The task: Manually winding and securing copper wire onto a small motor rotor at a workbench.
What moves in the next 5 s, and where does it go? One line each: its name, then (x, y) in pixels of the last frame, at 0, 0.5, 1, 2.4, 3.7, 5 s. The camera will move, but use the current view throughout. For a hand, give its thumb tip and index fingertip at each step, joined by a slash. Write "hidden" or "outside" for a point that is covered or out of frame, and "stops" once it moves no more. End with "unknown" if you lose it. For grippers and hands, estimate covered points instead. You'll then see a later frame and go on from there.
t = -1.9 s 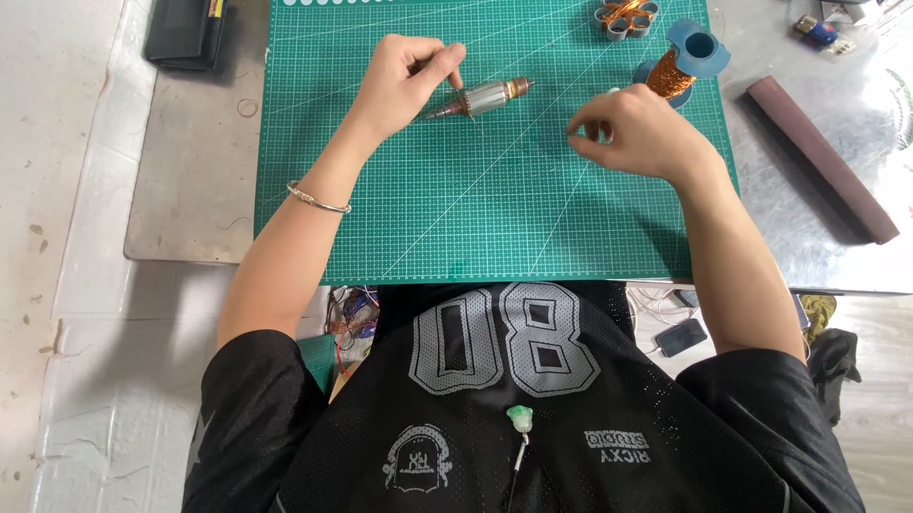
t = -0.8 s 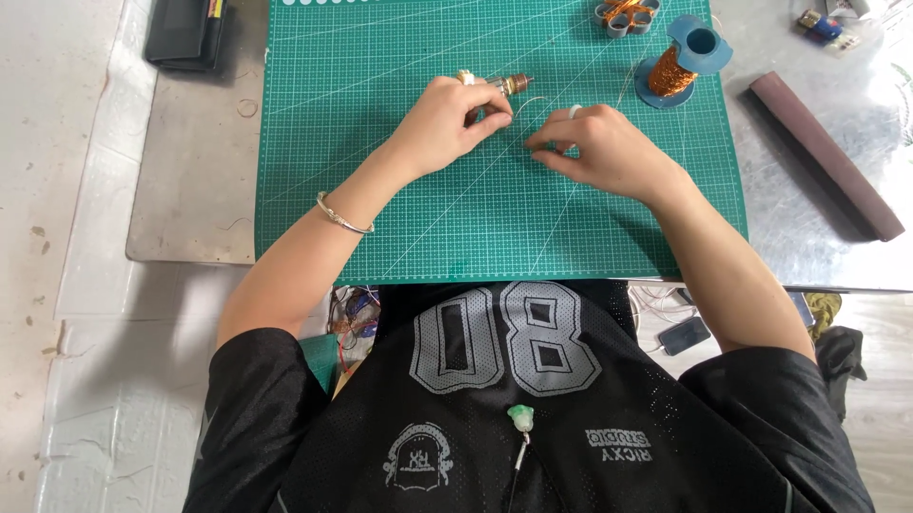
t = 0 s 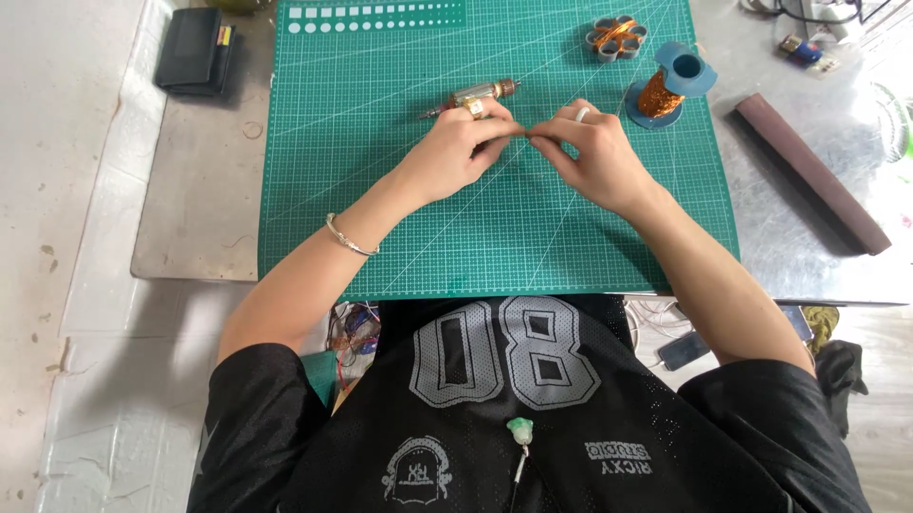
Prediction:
small metal motor rotor: (475, 95) (475, 95) (458, 55) (497, 150) stops
thin copper wire strand: (526, 131) (557, 104) (575, 111) (511, 158) (519, 136) (512, 131)
left hand: (506, 142)/(525, 130) (467, 99)/(464, 99) (446, 76)/(460, 60) (511, 170)/(511, 152) (503, 126)/(510, 135) (493, 135)/(495, 149)
right hand: (534, 141)/(528, 133) (585, 105)/(578, 108) (580, 115)/(575, 120) (518, 161)/(517, 159) (533, 140)/(529, 140) (528, 136)/(522, 137)

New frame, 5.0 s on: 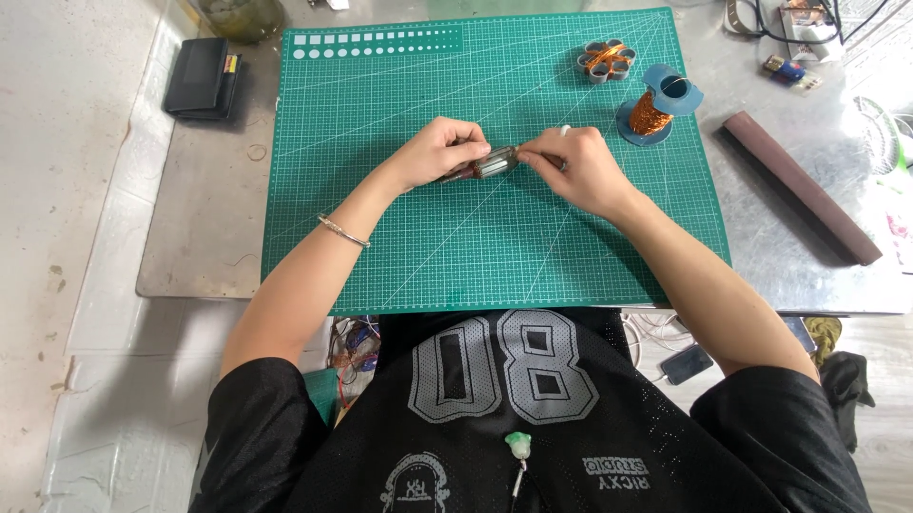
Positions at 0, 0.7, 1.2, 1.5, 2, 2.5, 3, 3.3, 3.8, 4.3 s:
thin copper wire strand: (506, 148) (503, 149) (517, 148) (515, 150) (512, 149) (518, 150) (518, 156) (518, 156) (512, 167) (511, 162)
left hand: (488, 152)/(491, 166) (481, 154)/(482, 162) (507, 151)/(511, 147) (505, 154)/(506, 153) (489, 142)/(489, 139) (505, 144)/(504, 127) (512, 160)/(510, 160) (512, 163)/(507, 163) (505, 171)/(502, 170) (500, 161)/(495, 161)
right hand: (522, 153)/(516, 154) (525, 153)/(521, 154) (522, 150)/(515, 154) (521, 153)/(512, 154) (530, 147)/(521, 148) (537, 141)/(530, 147) (527, 159)/(517, 160) (526, 163)/(515, 163) (518, 169)/(507, 171) (518, 168)/(509, 171)

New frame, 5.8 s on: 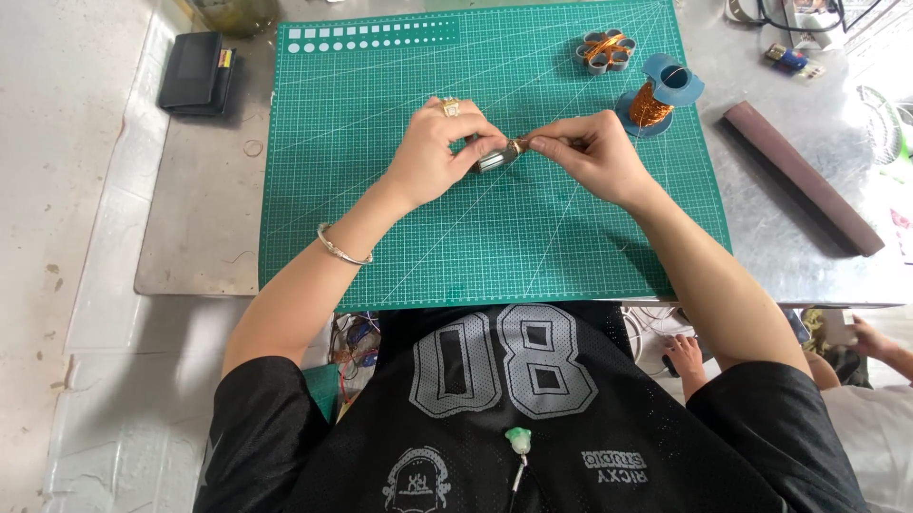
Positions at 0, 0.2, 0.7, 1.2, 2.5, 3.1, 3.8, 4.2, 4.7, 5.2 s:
thin copper wire strand: (511, 144) (505, 137) (502, 137) (500, 137) (495, 138) (492, 144) (488, 142) (487, 142) (481, 143) (504, 144)
left hand: (504, 138)/(500, 146) (497, 128)/(494, 137) (493, 132)/(490, 136) (492, 132)/(488, 133) (487, 133)/(489, 140) (486, 146)/(486, 150) (484, 141)/(482, 148) (482, 141)/(480, 146) (479, 131)/(478, 141) (496, 141)/(500, 135)

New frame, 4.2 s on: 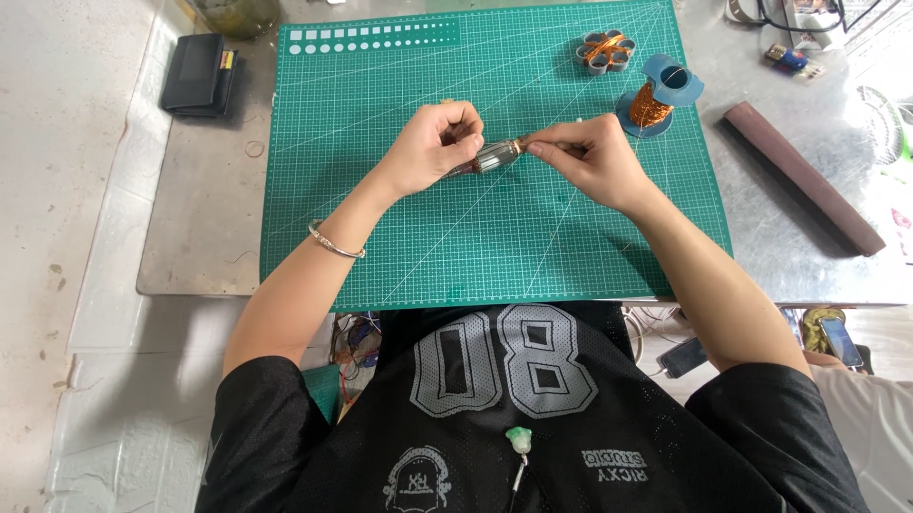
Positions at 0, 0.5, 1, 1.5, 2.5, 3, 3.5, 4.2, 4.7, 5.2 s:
left hand: (483, 141)/(481, 146) (480, 131)/(480, 141) (498, 141)/(501, 135) (490, 141)/(496, 139) (478, 133)/(473, 143) (475, 133)/(470, 142) (471, 134)/(469, 140) (494, 138)/(488, 138) (490, 147)/(484, 154) (486, 145)/(478, 153)

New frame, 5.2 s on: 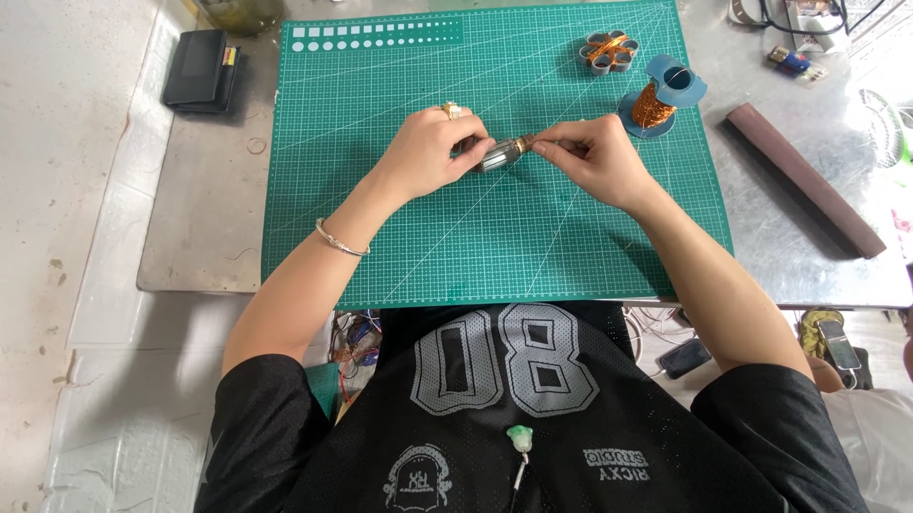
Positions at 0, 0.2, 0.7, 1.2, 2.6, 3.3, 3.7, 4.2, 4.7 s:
left hand: (489, 143)/(481, 151) (485, 138)/(478, 148) (486, 132)/(476, 144) (485, 131)/(475, 143) (508, 159)/(504, 158) (500, 156)/(498, 156) (496, 155)/(492, 156) (492, 156)/(486, 158) (483, 149)/(473, 151)

